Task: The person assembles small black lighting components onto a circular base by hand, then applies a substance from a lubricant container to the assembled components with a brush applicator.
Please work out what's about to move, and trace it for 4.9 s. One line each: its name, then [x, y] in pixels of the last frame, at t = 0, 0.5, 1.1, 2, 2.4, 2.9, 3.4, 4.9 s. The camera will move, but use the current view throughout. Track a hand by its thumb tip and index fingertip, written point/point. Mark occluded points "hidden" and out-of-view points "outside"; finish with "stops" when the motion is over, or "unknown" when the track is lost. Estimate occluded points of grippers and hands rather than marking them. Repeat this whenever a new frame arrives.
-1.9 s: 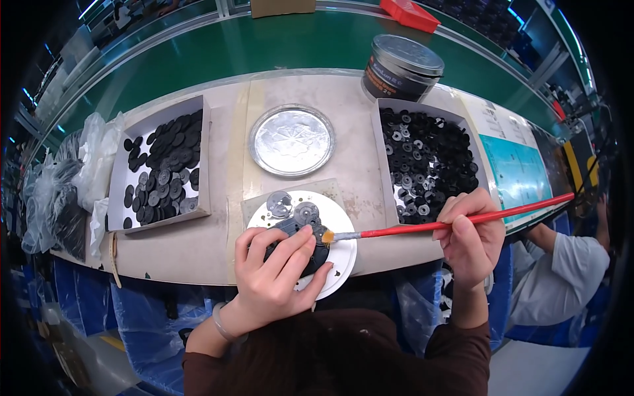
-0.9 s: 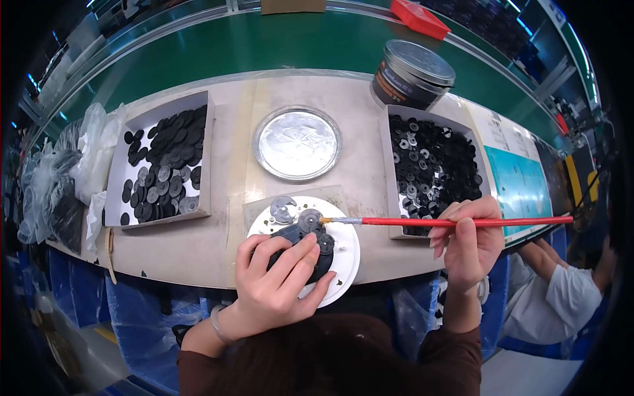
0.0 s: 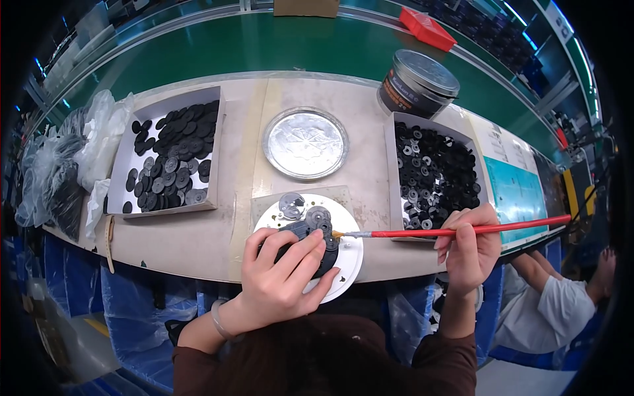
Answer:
red-handled brush: [451, 232] [464, 231] [462, 206] [489, 207] [458, 189] [396, 160] [385, 170] [385, 170]
white circular base with black motor: [308, 247] [308, 247] [309, 240] [313, 225] [288, 208] [176, 102] [262, 71] [188, 55]
left hand: [325, 268]/[319, 246] [327, 269]/[319, 247] [328, 270]/[311, 256] [331, 278]/[314, 260] [293, 262]/[270, 239] [179, 106]/[165, 98] [269, 66]/[260, 60] [298, 252]/[292, 252]
right hand: [467, 221]/[458, 223] [489, 224]/[479, 225] [476, 207]/[465, 199] [506, 214]/[498, 203] [459, 186]/[450, 178] [455, 162]/[446, 158] [493, 221]/[490, 213] [442, 298]/[439, 300]

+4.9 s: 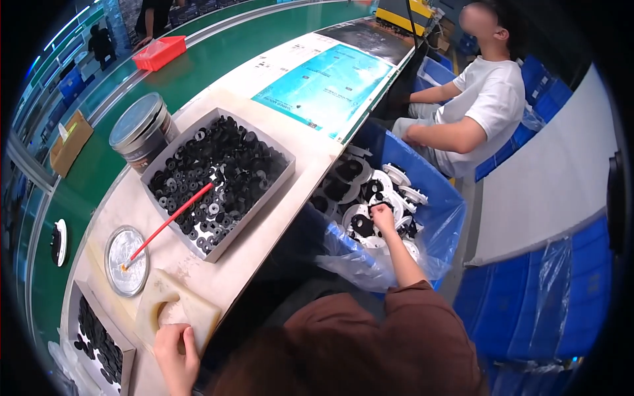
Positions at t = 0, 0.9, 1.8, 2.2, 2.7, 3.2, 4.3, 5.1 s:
white circular base with black motor: hidden hidden [172, 273] [167, 326] [174, 319] [182, 325] [182, 318] [183, 313]
left hand: [187, 329]/[187, 331] [186, 328]/[186, 330] [170, 343]/[142, 340] [191, 323]/[171, 331] [198, 318]/[183, 322] [198, 324]/[181, 328] [202, 311]/[186, 316] [204, 306]/[187, 310]
right hand: [372, 208]/[373, 211] [348, 184]/[345, 186] [208, 283]/[187, 248] [193, 302]/[203, 290] [176, 269]/[165, 257] [178, 288]/[164, 278] [111, 326]/[103, 322] [88, 320]/[91, 312]

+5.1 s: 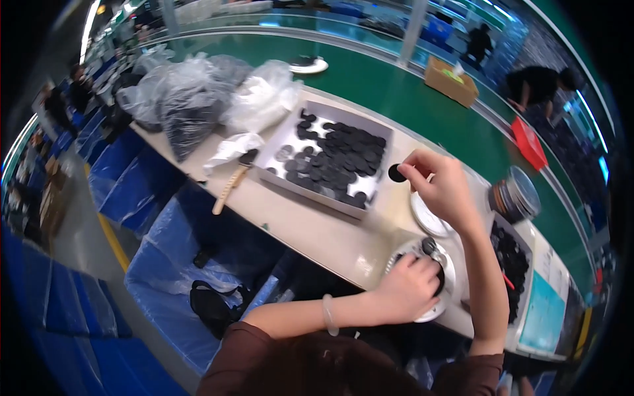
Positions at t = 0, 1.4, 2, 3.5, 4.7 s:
black plastic gear disc: [397, 173] hidden hidden hidden [435, 258]
left hand: [434, 300]/[427, 284] [430, 298]/[437, 263] [437, 298]/[443, 266] unknown
right hand: [402, 170]/[406, 174] [444, 254]/[445, 264] [452, 250]/[450, 262] [516, 291]/[521, 284] [520, 267]/[520, 270]

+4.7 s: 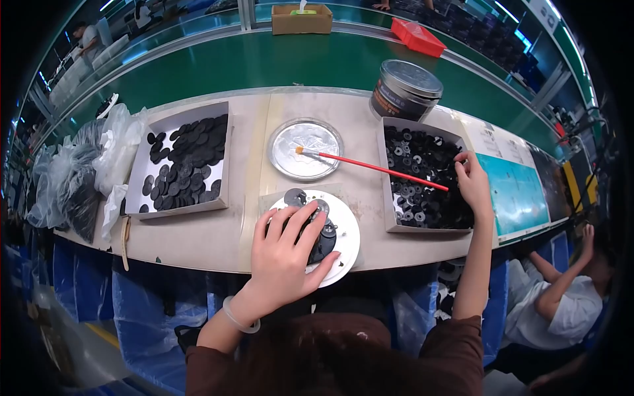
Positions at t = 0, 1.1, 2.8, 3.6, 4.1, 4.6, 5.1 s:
small black gear: hidden hidden hidden [393, 180] [341, 204] [348, 199] [339, 212]
right hand: [457, 161]/[459, 164] [340, 218]/[346, 232] [398, 191]/[397, 166] [396, 186]/[393, 181] [351, 207]/[346, 199] [355, 201]/[347, 190] [344, 211]/[346, 216]

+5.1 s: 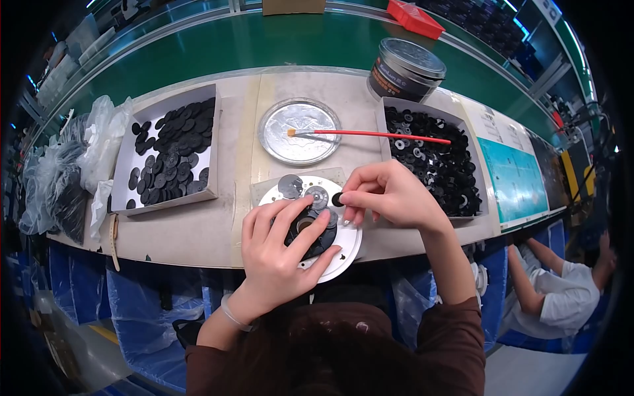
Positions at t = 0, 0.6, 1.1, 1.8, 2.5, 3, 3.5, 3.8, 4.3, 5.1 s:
small black gear: [338, 199] [334, 204] [342, 199] [339, 201] [346, 192] [330, 203] [329, 204] [327, 205] stops
right hand: [343, 198]/[345, 203] [338, 204]/[344, 209] [345, 200]/[350, 205] [342, 203]/[347, 208] [345, 196]/[351, 199] [334, 202]/[340, 207] [330, 205]/[338, 210] [327, 207]/[340, 212] [316, 209]/[343, 218] [338, 203]/[338, 198]

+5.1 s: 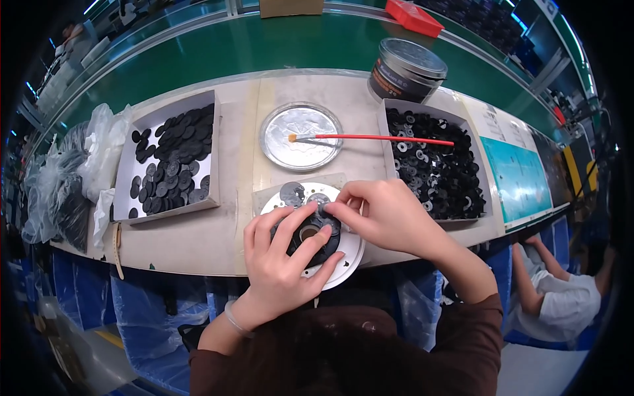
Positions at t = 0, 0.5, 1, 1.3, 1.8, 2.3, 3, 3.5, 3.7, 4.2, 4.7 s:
red-handled brush: [371, 138] [371, 138] [371, 138] [371, 138] [371, 138] [371, 138] [371, 138] [377, 132] [378, 113] [378, 115] [373, 122]
right hand: [341, 210]/[341, 204] [327, 209]/[340, 216] [338, 208]/[342, 214] [341, 205]/[346, 210] [330, 210]/[343, 214] [321, 211]/[343, 220] [426, 150]/[426, 128] [442, 141]/[444, 131] [429, 104]/[431, 93] [344, 124]/[343, 127] [346, 123]/[344, 121]

